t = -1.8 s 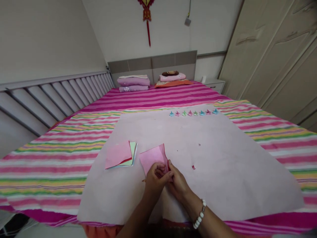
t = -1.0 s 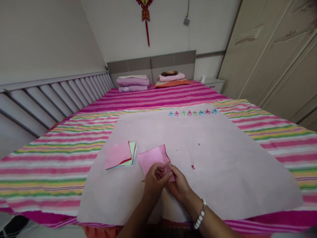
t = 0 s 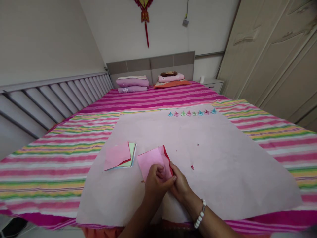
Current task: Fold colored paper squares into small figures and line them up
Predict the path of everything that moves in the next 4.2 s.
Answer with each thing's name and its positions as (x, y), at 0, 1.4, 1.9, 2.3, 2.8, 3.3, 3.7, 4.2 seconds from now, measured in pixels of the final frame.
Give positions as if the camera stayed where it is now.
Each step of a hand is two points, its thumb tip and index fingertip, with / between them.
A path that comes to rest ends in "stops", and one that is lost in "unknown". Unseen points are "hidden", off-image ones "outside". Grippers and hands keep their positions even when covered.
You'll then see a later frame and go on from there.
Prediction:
red paper square: (167, 157) (168, 158) (168, 163) (170, 163) (169, 164) (166, 166) (163, 166) (177, 188)
pink paper square: (153, 163) (116, 157) stops
left hand: (173, 177)/(163, 170) (144, 163)/(143, 155) (168, 165)/(170, 164) (168, 166)/(166, 167) (168, 165)/(170, 167) (168, 166)/(169, 167) (163, 166)/(161, 175) (175, 179)/(176, 186)
right hand: (169, 162)/(165, 165) (177, 158)/(174, 155) (171, 169)/(166, 166) (176, 170)/(176, 169) (177, 170)/(176, 169) (184, 166)/(182, 159) (180, 171)/(180, 161) (176, 168)/(174, 163)

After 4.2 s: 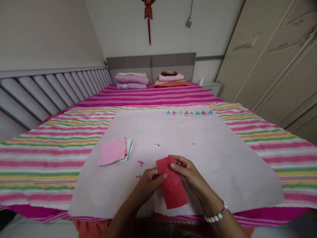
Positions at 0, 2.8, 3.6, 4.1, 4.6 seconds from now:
red paper square: (171, 182) (161, 162) (163, 160) (168, 165) (168, 168)
left hand: (170, 174)/(170, 181) (156, 159)/(153, 160) (158, 162)/(157, 164) (165, 171)/(160, 168) (164, 172)/(161, 167)
right hand: (171, 164)/(169, 159) (199, 218)/(185, 199) (168, 166)/(172, 170) (164, 170)/(167, 168) (167, 167)/(169, 174)

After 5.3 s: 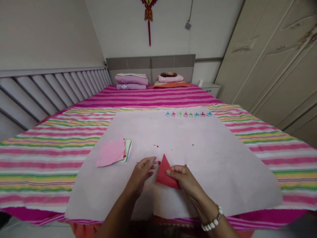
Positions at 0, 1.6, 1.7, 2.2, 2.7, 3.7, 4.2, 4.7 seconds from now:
red paper square: (166, 173) (168, 176) (168, 176) (169, 174) (166, 172) (166, 170) (166, 164) (163, 168)
right hand: (165, 170)/(168, 177) (169, 166)/(169, 171) (169, 167)/(168, 170) (167, 173)/(167, 173) (167, 169)/(161, 166) (174, 165)/(170, 162) (166, 170)/(166, 170) (162, 173)/(164, 179)

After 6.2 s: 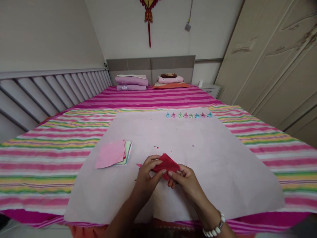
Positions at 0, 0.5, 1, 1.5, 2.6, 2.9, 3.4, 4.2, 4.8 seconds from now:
red paper square: (166, 165) (168, 167) (166, 167) (165, 165) (164, 167) (165, 173) (164, 167) (169, 172) (168, 170)
left hand: (164, 170)/(165, 164) (164, 171)/(170, 170) (167, 172)/(166, 169) (161, 163)/(157, 155) (163, 170)/(165, 169) (164, 171)/(164, 171) (168, 172)/(169, 173) (165, 171)/(164, 179) (165, 169)/(164, 177)
right hand: (168, 171)/(168, 173) (169, 171)/(168, 172) (169, 169)/(170, 173) (170, 166)/(172, 171) (168, 170)/(165, 167) (168, 171)/(168, 174) (170, 167)/(171, 170) (173, 161)/(170, 173) (169, 167)/(168, 168)

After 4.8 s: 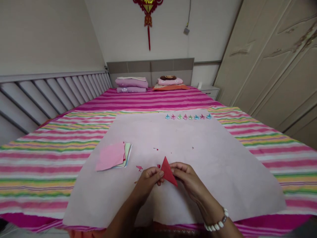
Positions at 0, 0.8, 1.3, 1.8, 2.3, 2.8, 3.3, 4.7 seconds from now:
red paper square: (168, 172) (167, 163) (170, 163) (168, 159) (166, 162) (165, 170) (168, 167) (167, 165)
left hand: (165, 172)/(164, 179) (169, 163)/(172, 164) (166, 163)/(169, 159) (167, 163)/(167, 163) (170, 163)/(169, 165) (166, 160)/(167, 165) (167, 167)/(161, 159) (168, 168)/(161, 160)
right hand: (169, 169)/(167, 170) (170, 162)/(167, 164) (174, 160)/(172, 159) (172, 162)/(170, 157) (165, 169)/(167, 172) (166, 168)/(167, 172) (171, 165)/(170, 162) (166, 170)/(168, 166)

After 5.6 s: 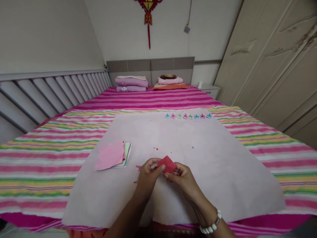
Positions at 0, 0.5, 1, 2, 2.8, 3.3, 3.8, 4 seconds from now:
red paper square: (167, 165) (167, 165) (168, 165) (168, 171) (169, 171) (168, 172) (171, 168) (170, 168)
left hand: (166, 165)/(163, 162) (165, 167)/(160, 166) (165, 169)/(166, 161) (167, 169)/(166, 170) (166, 169)/(167, 166) (165, 169)/(163, 168) (171, 173)/(170, 166) (170, 170)/(170, 164)
right hand: (164, 174)/(166, 171) (169, 167)/(172, 168) (170, 167)/(172, 157) (169, 169)/(173, 172) (170, 164)/(171, 171) (169, 171)/(167, 168) (170, 170)/(169, 170) (169, 168)/(167, 166)

